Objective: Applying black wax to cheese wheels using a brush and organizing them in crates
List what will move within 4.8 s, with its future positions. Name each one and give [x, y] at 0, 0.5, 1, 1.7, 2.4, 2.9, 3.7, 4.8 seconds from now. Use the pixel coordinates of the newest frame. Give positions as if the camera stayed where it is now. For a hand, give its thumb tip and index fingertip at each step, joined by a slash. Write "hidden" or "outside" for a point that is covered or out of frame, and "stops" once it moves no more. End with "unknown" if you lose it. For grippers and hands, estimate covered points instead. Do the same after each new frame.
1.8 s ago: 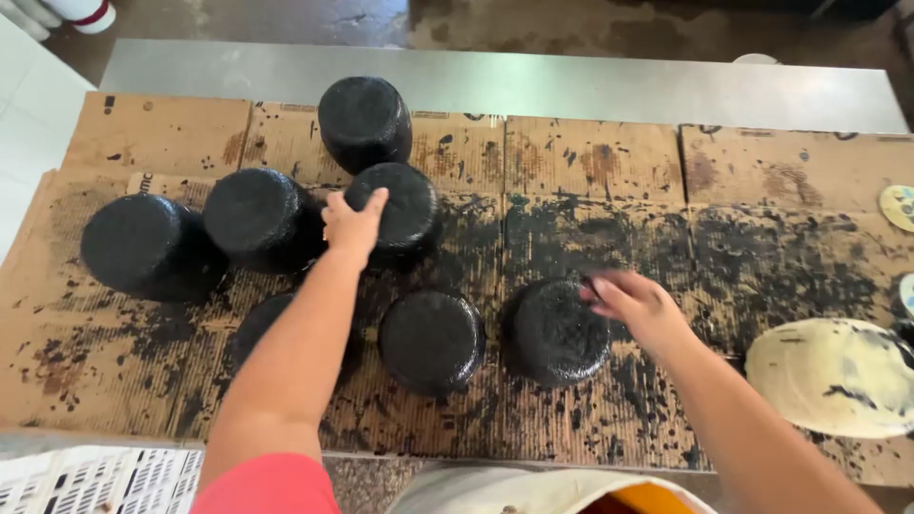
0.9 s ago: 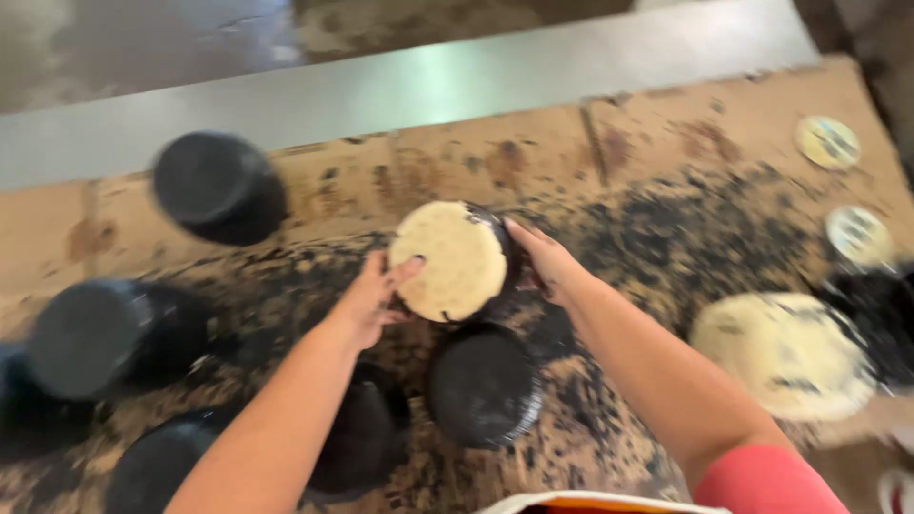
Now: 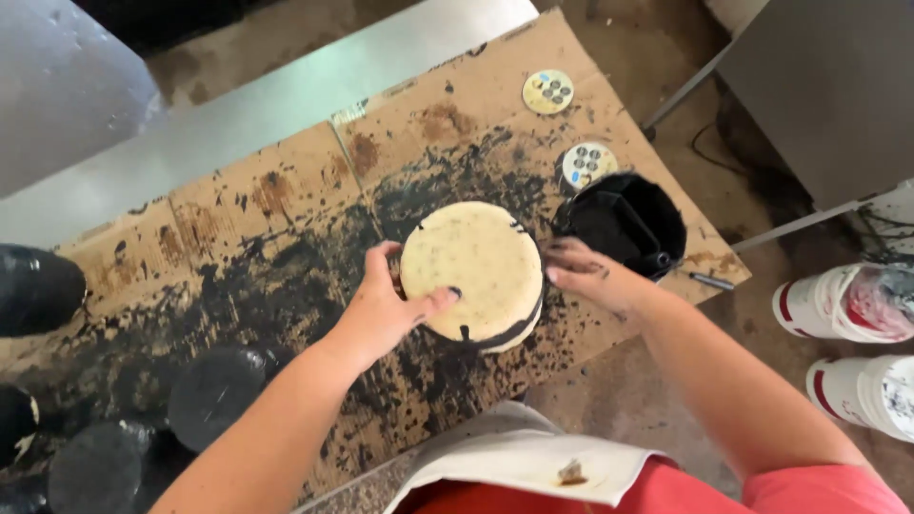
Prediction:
small black paint roller: [665, 263] [664, 264] [655, 270] [652, 266] [632, 250] [615, 223] [624, 237] [640, 188]
left hand: [454, 292]/[400, 249] [431, 274]/[385, 229] [417, 345]/[370, 297] [447, 399]/[396, 374] [472, 392]/[418, 366] [465, 394]/[419, 369] [474, 395]/[432, 367] [449, 396]/[403, 368]
right hand: [550, 277]/[544, 256] [705, 270]/[706, 252] [704, 287]/[698, 278] [718, 259]/[709, 256] [658, 242]/[655, 245] [645, 234]/[636, 236] [664, 250]/[657, 251] [712, 218]/[686, 203]

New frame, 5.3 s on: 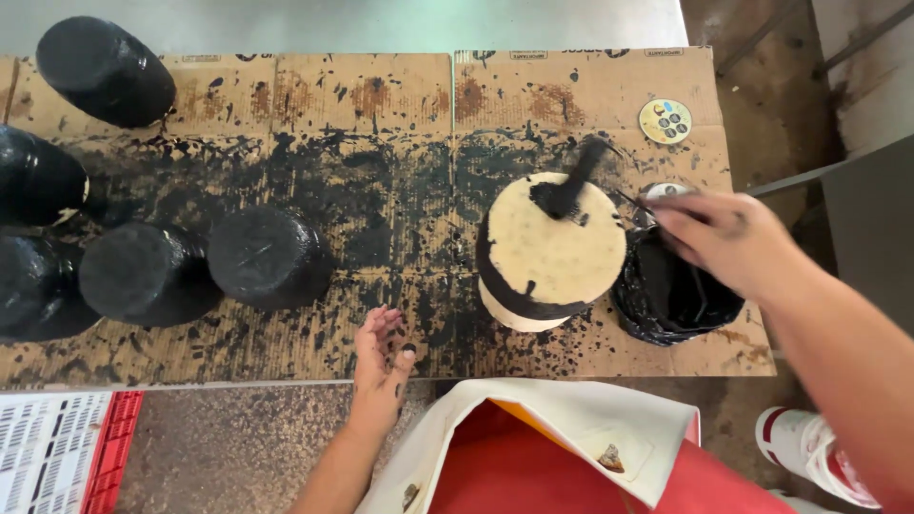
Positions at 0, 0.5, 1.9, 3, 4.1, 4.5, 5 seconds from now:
small black paint roller: [583, 180] [566, 204] [520, 204] [504, 176] [622, 114] [536, 186] [549, 268]
left hand: [404, 348]/[383, 311] [395, 334]/[389, 294] [369, 340]/[371, 303] [389, 325]/[382, 294] [417, 314]/[403, 291] [405, 333]/[394, 304] [393, 345]/[384, 312]
right hand: [662, 217]/[647, 204] [636, 255]/[626, 234] [564, 278]/[555, 258] [577, 178]/[567, 173] [703, 146]/[684, 124] [618, 209]/[620, 193] [624, 334]/[619, 311]

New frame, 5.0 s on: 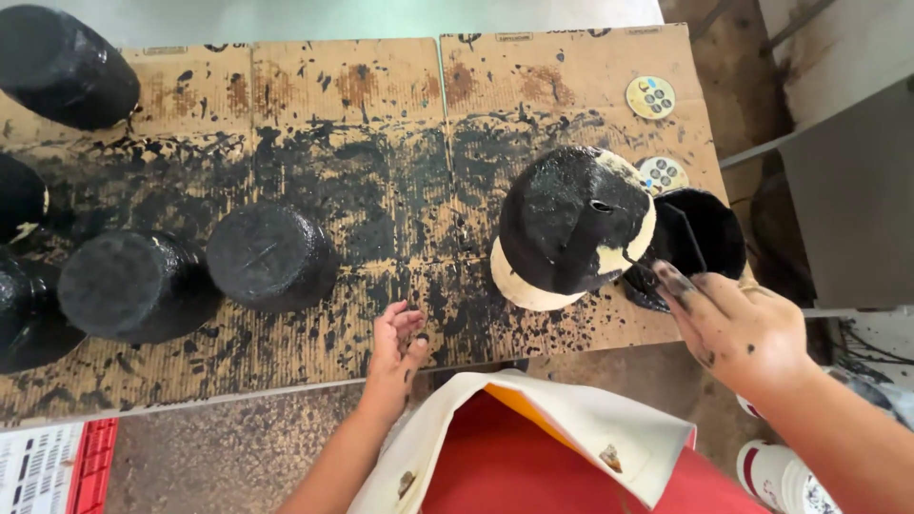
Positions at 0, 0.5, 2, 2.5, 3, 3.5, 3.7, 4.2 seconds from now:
small black paint roller: [588, 240] [652, 247] [627, 247] [649, 232] [634, 186] [615, 168] [559, 140] [615, 163]
left hand: [425, 335]/[406, 304] [412, 345]/[397, 310] [427, 332]/[414, 296] [452, 309]/[429, 268] [487, 231]/[480, 217] [490, 221]/[474, 211] [459, 250]/[465, 227] [505, 214]/[502, 209]
right hand: [671, 297]/[666, 274] [714, 299]/[714, 287] [680, 286]/[683, 292] [660, 284]/[641, 310] [661, 240]/[650, 247] [666, 185]/[657, 202] [617, 130]/[604, 139] [669, 144]/[662, 155]

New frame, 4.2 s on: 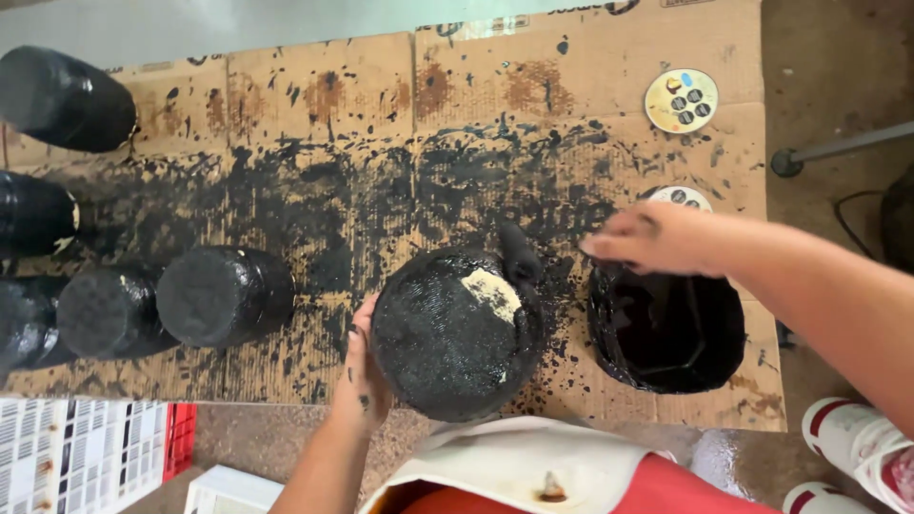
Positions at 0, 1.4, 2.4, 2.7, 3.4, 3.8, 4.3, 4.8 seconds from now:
black waxed cheese wheel: [456, 333] [456, 333] [447, 343] [451, 346] [477, 308] [472, 313] stops
small black paint roller: [523, 254] [425, 264] [518, 186] [542, 195] [592, 326] [594, 319] [440, 349] [379, 346]
left hand: [355, 328]/[395, 292] [335, 324]/[379, 289] [346, 407]/[363, 348] [344, 405]/[357, 360] [374, 200]/[411, 197] [339, 250]/[383, 227] [274, 378]/[334, 334] [265, 389]/[335, 340]
right hand: [580, 246]/[601, 238] [509, 274]/[529, 276] [556, 244]/[540, 265] [564, 264]/[545, 267] [588, 382]/[554, 390] [626, 395]/[624, 375] [486, 431]/[495, 419] [471, 422]/[434, 395]

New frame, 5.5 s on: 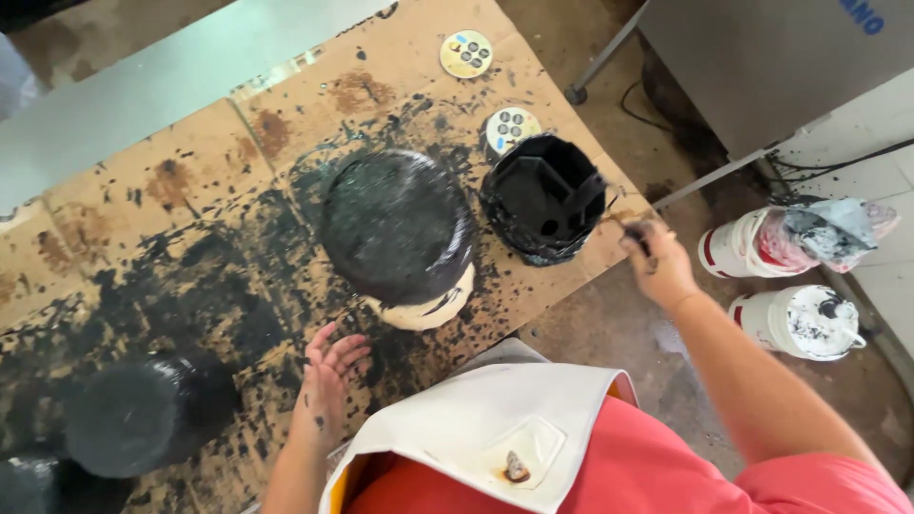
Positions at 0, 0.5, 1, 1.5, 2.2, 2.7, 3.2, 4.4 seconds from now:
round cheese label: [513, 131] [513, 131] [513, 131] [507, 131] [509, 135] [422, 98] [398, 212] [382, 228]
left hand: [308, 360]/[333, 326] [337, 353]/[343, 334] [344, 430]/[350, 412] [343, 403]/[351, 396] [360, 433]/[357, 406] [366, 396]/[324, 366] [441, 296]/[399, 238] [352, 285]/[299, 224]
right hand: [626, 241]/[627, 227] [621, 168]/[631, 159] [555, 113]/[587, 85] [513, 140]/[522, 107] [519, 136]/[525, 106] [457, 75]/[447, 32] [416, 182]/[396, 147] [399, 246]/[385, 237]

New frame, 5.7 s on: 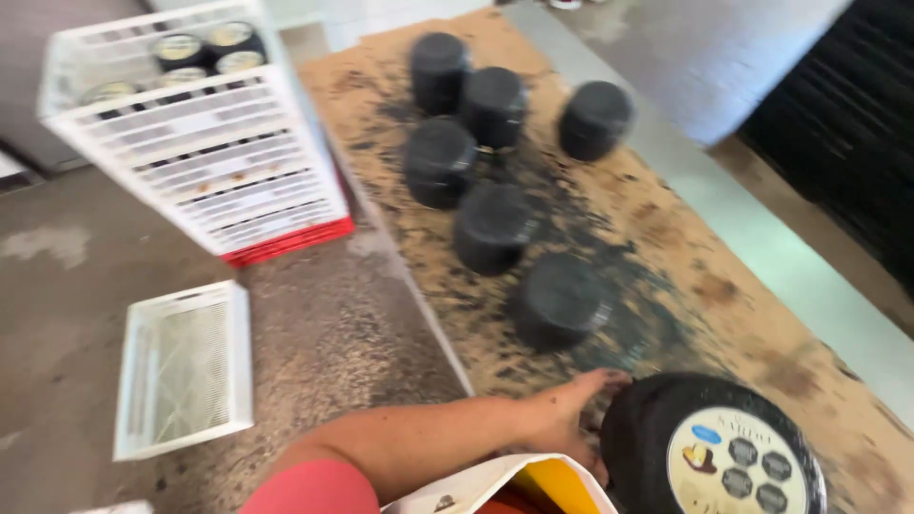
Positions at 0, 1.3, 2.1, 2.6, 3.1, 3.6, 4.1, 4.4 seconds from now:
black waxed cheese wheel: [710, 457] [148, 72] [123, 67] [128, 76] [103, 60] stops
round cheese label: [734, 468] [170, 78] [130, 68] [128, 75] [100, 56] stops
left hand: [600, 478]/[624, 382] [76, 72]/[39, 30] [66, 15]/[83, 32] [92, 34]/[99, 50] [78, 36]/[72, 25] [151, 38]/[145, 49] [162, 37]/[151, 42] [157, 42]/[144, 53]

